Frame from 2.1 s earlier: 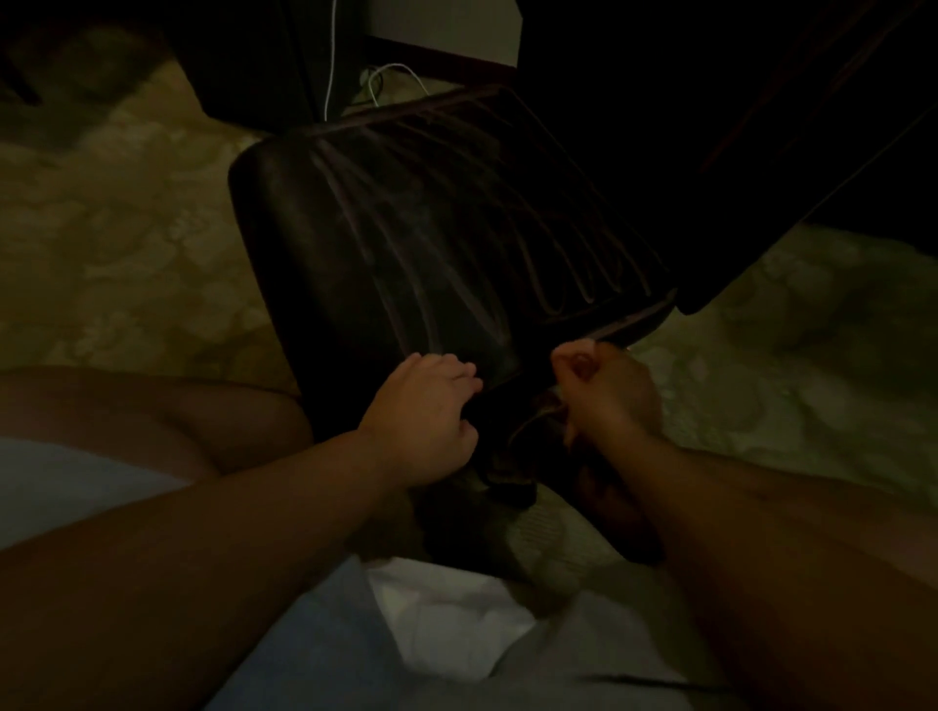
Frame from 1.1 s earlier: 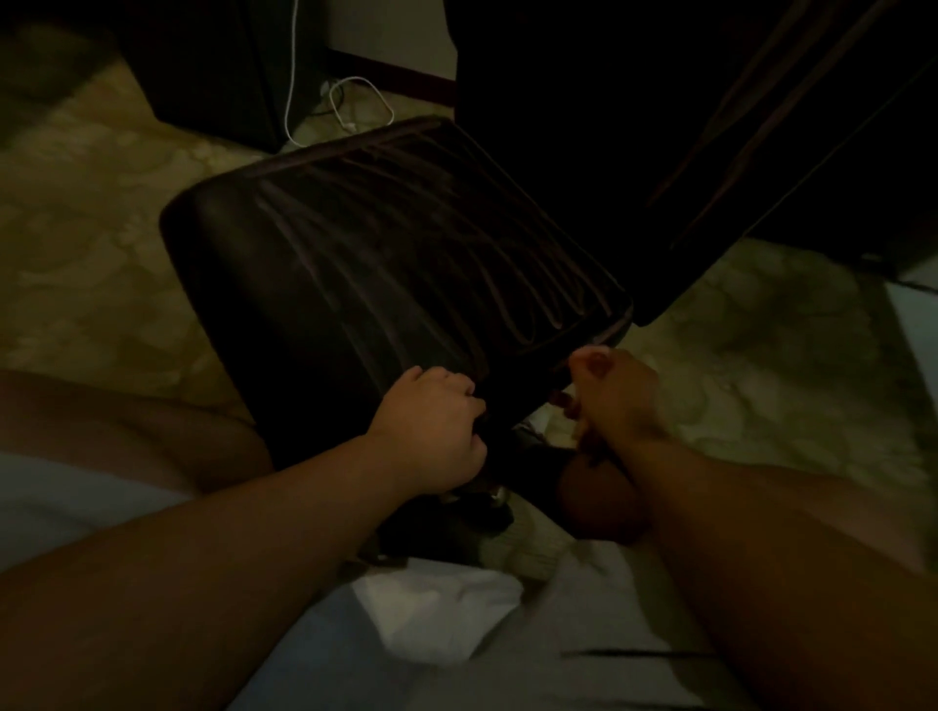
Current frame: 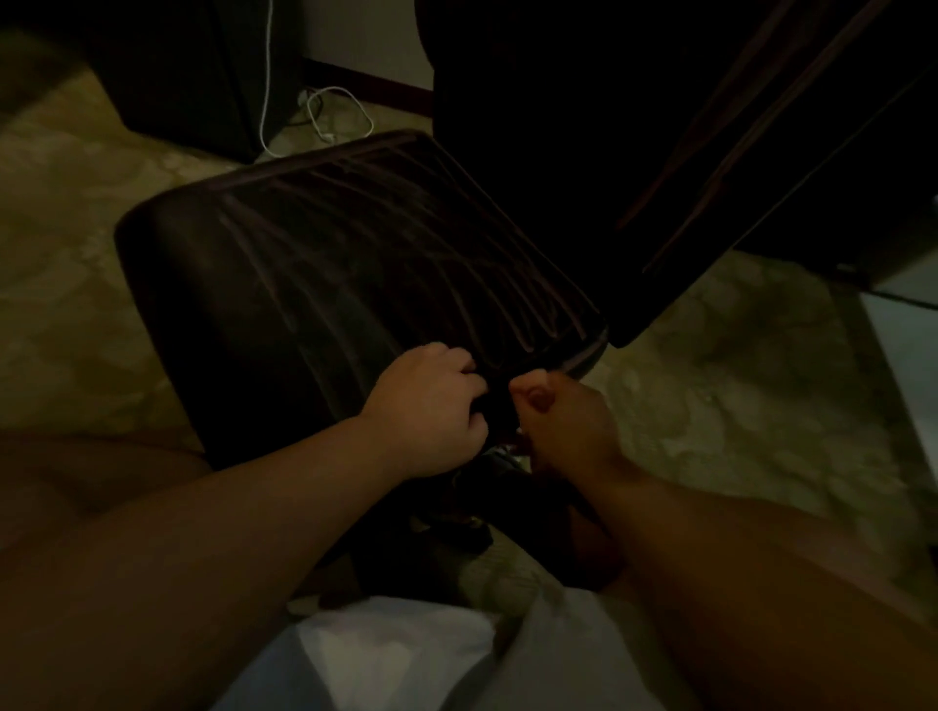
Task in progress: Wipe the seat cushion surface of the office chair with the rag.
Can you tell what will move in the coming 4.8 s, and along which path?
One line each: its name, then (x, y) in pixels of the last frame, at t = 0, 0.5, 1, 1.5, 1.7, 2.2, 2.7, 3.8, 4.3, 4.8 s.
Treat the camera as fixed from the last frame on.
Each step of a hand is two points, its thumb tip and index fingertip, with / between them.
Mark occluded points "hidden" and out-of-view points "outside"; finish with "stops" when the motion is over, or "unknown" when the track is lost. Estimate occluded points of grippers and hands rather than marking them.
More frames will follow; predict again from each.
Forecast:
black leather office chair: (388, 279) (388, 274) (391, 274) (390, 273) (383, 268) (385, 268) (392, 267) (386, 254) (379, 253) (377, 237)
small pink rag: (532, 393) (566, 377) (570, 413) (597, 387) (611, 356) (615, 350) (576, 379) (487, 409) (541, 348) (495, 312)
left hand: (486, 414)/(478, 402) (493, 435)/(487, 415) (492, 435)/(492, 409) (491, 433)/(496, 406) (499, 431)/(506, 395) (495, 433)/(500, 401) (496, 439)/(491, 411) (402, 449)/(425, 395) (442, 457)/(460, 380) (349, 373)/(350, 336)
right hand: (518, 385)/(517, 388) (569, 368)/(566, 366) (578, 389)/(560, 413) (596, 354)/(593, 389) (622, 328)/(606, 354) (626, 319)/(610, 354) (560, 354)/(554, 356) (490, 421)/(501, 406) (540, 353)/(549, 349) (497, 317)/(513, 309)

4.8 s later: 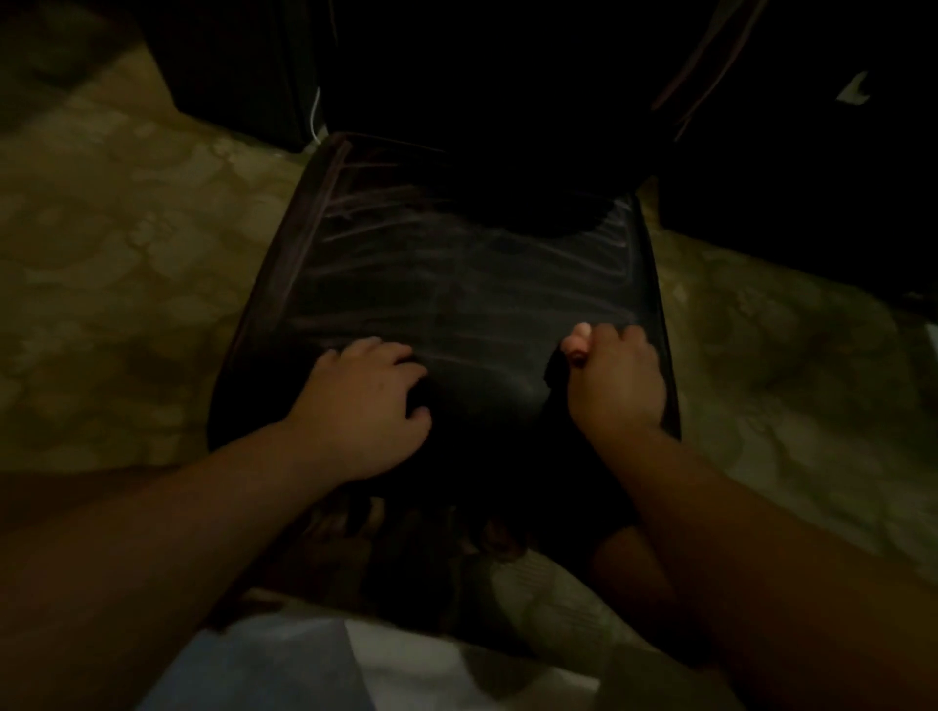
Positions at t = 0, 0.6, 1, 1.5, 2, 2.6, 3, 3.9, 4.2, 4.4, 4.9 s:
black leather office chair: (469, 264) (459, 266) (466, 267) (460, 258) (458, 255) (461, 247) (458, 242) (469, 244) (459, 248) stops
small pink rag: (577, 344) (520, 386) (524, 373) (551, 349) (454, 330) (426, 352) (386, 340) (478, 358) (620, 355) (634, 259) (591, 270)
left hand: (434, 411)/(429, 365) (442, 415)/(443, 368) (350, 316)/(279, 288) (312, 298)/(277, 291) (308, 292)/(288, 287) (295, 302)/(312, 304) (275, 309)/(316, 299) (368, 295)/(307, 258) (467, 376)/(465, 329) stops
right hand: (581, 352)/(596, 342) (517, 392)/(529, 386) (524, 383)/(534, 373) (546, 351)/(557, 341) (455, 325)/(468, 330) (437, 361)/(438, 347) (392, 345)/(397, 342) (480, 373)/(471, 358) (629, 382)/(621, 354) (629, 253)/(637, 260) (591, 271)/(597, 272)

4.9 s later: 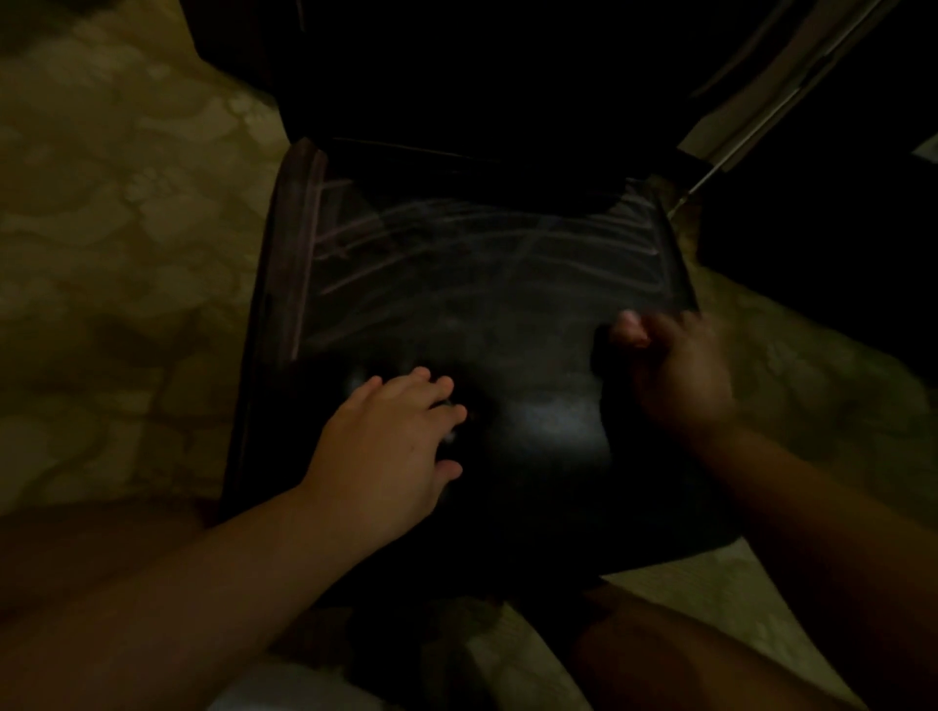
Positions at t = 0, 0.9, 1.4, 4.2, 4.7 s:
black leather office chair: (476, 293) (462, 338) (466, 347) (477, 329) (494, 338)
small pink rag: (632, 331) (559, 434) (577, 392) (306, 425) (444, 459)
left hand: (470, 459)/(475, 392) (458, 523)/(470, 438) (287, 318)/(244, 281) (182, 293)/(263, 297) (341, 307)/(322, 292)
right hand: (632, 334)/(638, 333) (556, 444)/(551, 426) (560, 414)/(575, 385) (316, 437)/(313, 417) (434, 464)/(447, 456)

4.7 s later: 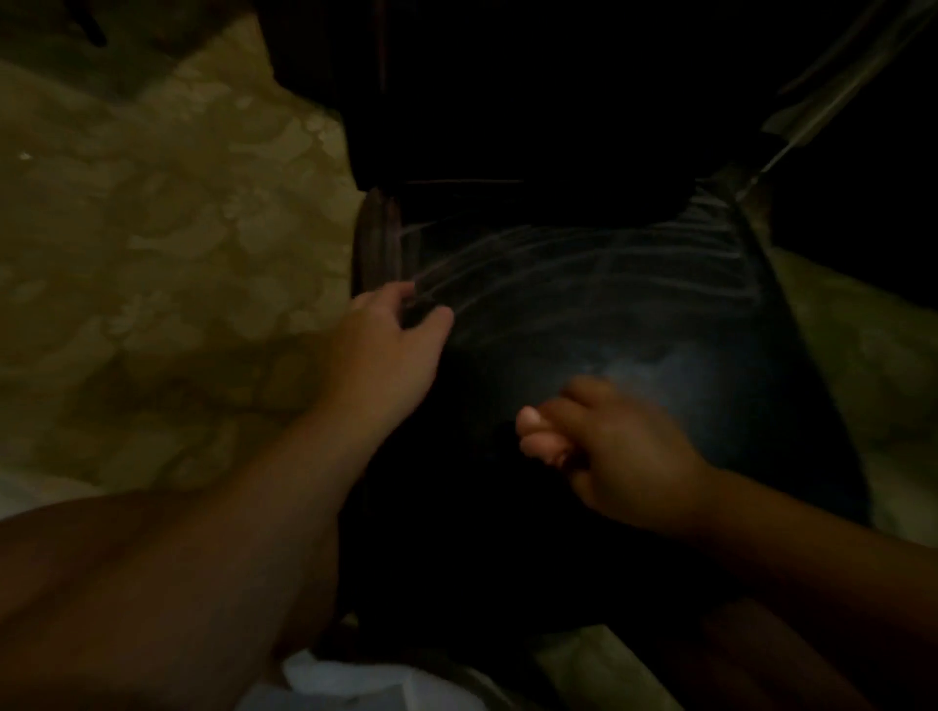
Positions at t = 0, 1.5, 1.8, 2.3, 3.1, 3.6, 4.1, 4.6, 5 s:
black leather office chair: (586, 323) (561, 311) (560, 315) (568, 317) (567, 319) (556, 310) (552, 304) (552, 294) (555, 308)
small pink rag: (542, 437) (638, 340) (606, 300) (555, 379) (513, 301) (441, 397) (439, 352) (408, 306) (497, 368)
left hand: (448, 298)/(423, 287) (605, 419)/(628, 377) (458, 325)/(417, 257) (377, 269)/(380, 288) (380, 260)/(378, 274) (366, 263)/(389, 281) (339, 279)/(402, 280) (322, 274)/(386, 278) (375, 251)/(389, 265)
right hand: (536, 440)/(543, 435) (635, 332)/(638, 352) (604, 293)/(614, 312) (548, 368)/(556, 376) (509, 297)/(520, 306) (446, 401)/(451, 389) (445, 357)/(452, 345) (412, 318)/(422, 306) (485, 370)/(498, 362)

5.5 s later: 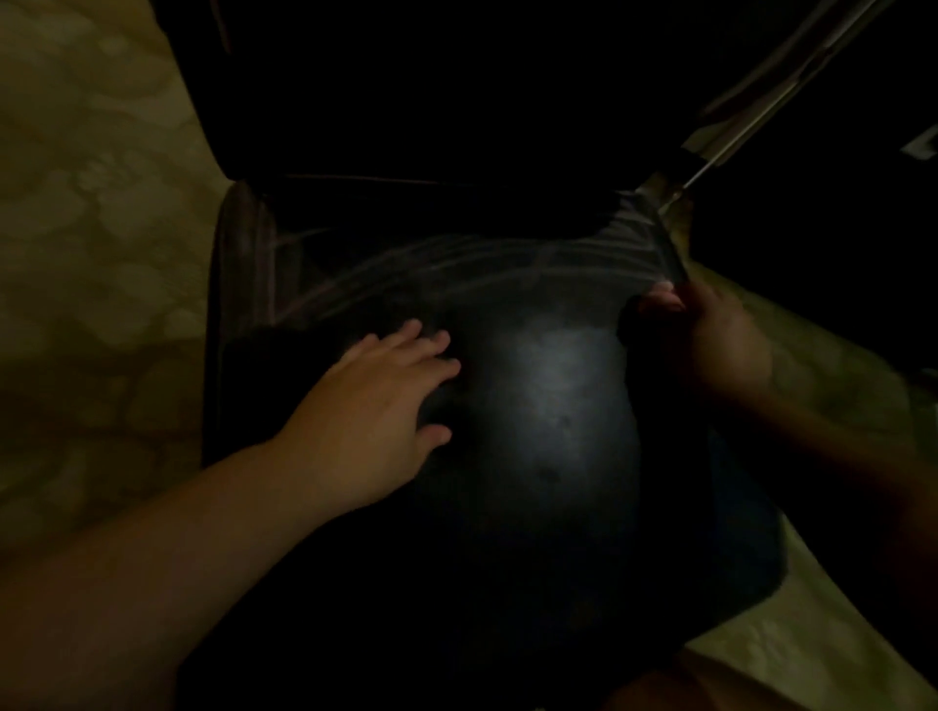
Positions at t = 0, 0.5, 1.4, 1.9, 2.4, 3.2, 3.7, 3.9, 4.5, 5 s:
black leather office chair: (469, 337) (471, 330) (474, 328) (438, 336) (442, 352) (457, 358) (434, 357) (446, 360) (419, 354) (406, 353)
small pink rag: (661, 302) (681, 256) (566, 226) (465, 243) (409, 302) (314, 328) (258, 473) (311, 350) (170, 389) (186, 429)
left hand: (455, 427)/(465, 348) (454, 431)/(467, 352) (454, 428)/(470, 349) (412, 375)/(420, 297) (245, 266)/(215, 259) (165, 323)/(232, 335) (124, 350)/(244, 378) (60, 328)/(175, 354) (3, 317)/(174, 340) (21, 349)/(148, 341)
right hand: (660, 291)/(673, 302) (662, 259)/(667, 267) (554, 210)/(567, 230) (465, 235)/(476, 253) (409, 299)/(418, 319) (307, 324)/(321, 342) (240, 481)/(250, 460) (309, 352)/(325, 351) (141, 434)/(153, 410) (157, 443)/(184, 421)

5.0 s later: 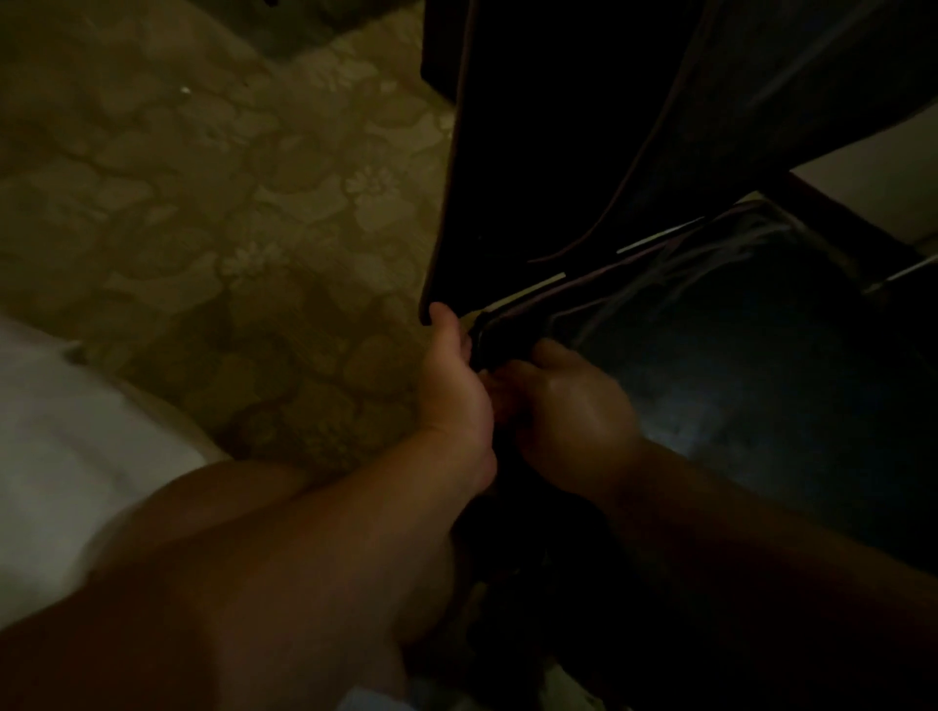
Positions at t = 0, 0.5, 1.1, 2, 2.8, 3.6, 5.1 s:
black leather office chair: (718, 381) (717, 385) (720, 376) (702, 366) (693, 359) (690, 360) (681, 351)
small pink rag: (501, 394) (596, 318) (551, 332) (664, 315) (662, 278) (695, 283) (743, 202)
left hand: (442, 313)/(495, 325) (517, 284)/(507, 321) (538, 318)/(498, 300) (627, 384)/(626, 336) (650, 374)/(648, 323) (674, 367)/(664, 303) (665, 359)/(670, 291)
right hand: (489, 399)/(493, 388) (599, 297)/(597, 322) (548, 328)/(552, 335) (659, 315)/(662, 315) (659, 279)/(656, 269) (691, 277)/(687, 282) (750, 213)/(747, 220)

